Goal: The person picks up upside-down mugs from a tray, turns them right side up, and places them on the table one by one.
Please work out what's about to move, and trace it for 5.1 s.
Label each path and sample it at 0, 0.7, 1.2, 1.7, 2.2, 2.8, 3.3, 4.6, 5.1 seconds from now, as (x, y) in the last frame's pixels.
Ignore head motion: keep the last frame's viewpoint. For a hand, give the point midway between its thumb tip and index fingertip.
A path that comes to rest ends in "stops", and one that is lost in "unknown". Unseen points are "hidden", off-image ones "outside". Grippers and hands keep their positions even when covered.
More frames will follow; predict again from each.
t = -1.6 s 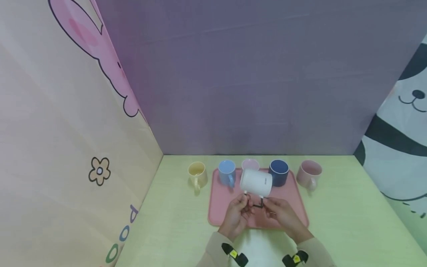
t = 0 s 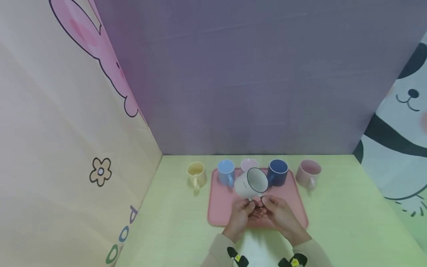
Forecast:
white mug with black rim and handle: (251, 184) (261, 183) (269, 184) (286, 187) (300, 189) (312, 192) (317, 196) stops
left hand: (259, 203) (253, 200) (243, 196) (240, 195) (237, 195) (233, 192) (232, 192) (233, 189) (234, 187)
right hand: (261, 201) (266, 198) (274, 197) (289, 200) (303, 205) (315, 206) (321, 210) (329, 209) (331, 205)

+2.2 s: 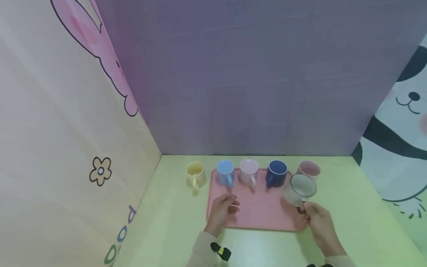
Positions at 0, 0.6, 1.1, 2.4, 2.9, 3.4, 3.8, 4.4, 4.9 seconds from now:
white mug with black rim and handle: (300, 190) (311, 193) (316, 198) stops
left hand: (236, 196) (232, 192) (231, 193) (232, 190) (233, 188) (231, 182) (233, 182) (229, 184) (228, 180)
right hand: (302, 206) (314, 207) (320, 211) (328, 211) (330, 207) (323, 207) (320, 209) (314, 210) (313, 211)

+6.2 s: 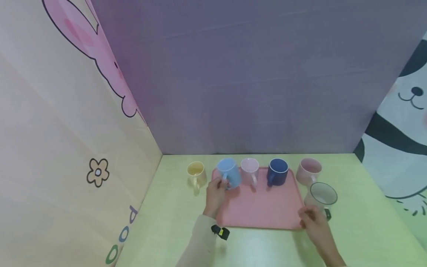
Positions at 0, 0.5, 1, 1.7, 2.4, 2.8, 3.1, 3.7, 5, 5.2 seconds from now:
light blue mug: (229, 174) (244, 170) (256, 176) (266, 178) (269, 180) (271, 181) (270, 180) (267, 182) (279, 135) (281, 138)
left hand: (229, 182) (240, 181) (251, 188) (258, 192) (259, 193) (259, 194) (260, 196) (263, 202) (252, 208) (250, 207)
right hand: (301, 211) (291, 211) (275, 208) (266, 200) (269, 199) (271, 200) (271, 200) (267, 199) (288, 145) (287, 148)

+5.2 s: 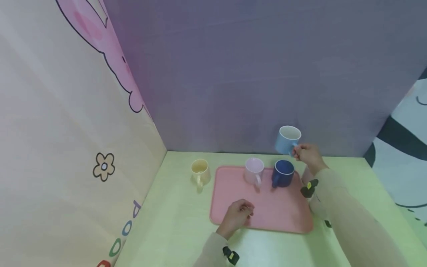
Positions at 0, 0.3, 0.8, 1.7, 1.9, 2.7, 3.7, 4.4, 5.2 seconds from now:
light blue mug: (288, 140) (289, 146) (283, 150) stops
right hand: (294, 150) (295, 155) (292, 158) (294, 162) unknown

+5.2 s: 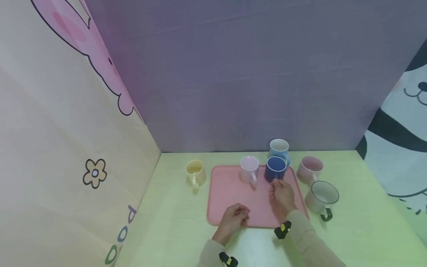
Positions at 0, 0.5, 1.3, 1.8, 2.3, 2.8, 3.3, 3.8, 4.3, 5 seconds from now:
dark blue mug: (276, 169) (276, 170) (279, 170) (276, 166) (270, 166) (269, 166) (266, 168) (262, 172) (259, 174) (256, 175)
left hand: (249, 212) (249, 212) (250, 211) (250, 210) (251, 209) (253, 206) (255, 200) (256, 190) stops
right hand: (274, 183) (279, 183) (285, 183) (284, 180) (281, 179) (283, 182) (281, 185) (276, 188) (275, 191) (269, 195)

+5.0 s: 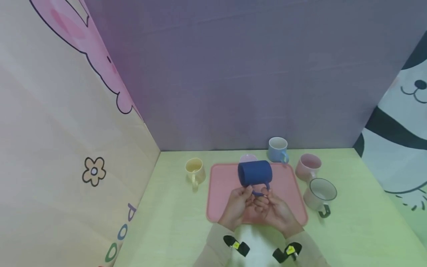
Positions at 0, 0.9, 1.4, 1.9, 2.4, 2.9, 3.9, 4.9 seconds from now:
dark blue mug: (255, 173) (254, 175) (252, 178) (241, 178) (226, 177) (210, 179) (196, 192) (195, 195)
left hand: (256, 188) (255, 188) (254, 190) (243, 189) (228, 187) (212, 192) (196, 204) (196, 206)
right hand: (268, 192) (261, 196) (260, 198) (273, 196) (284, 194) (286, 195) (288, 198) (286, 199)

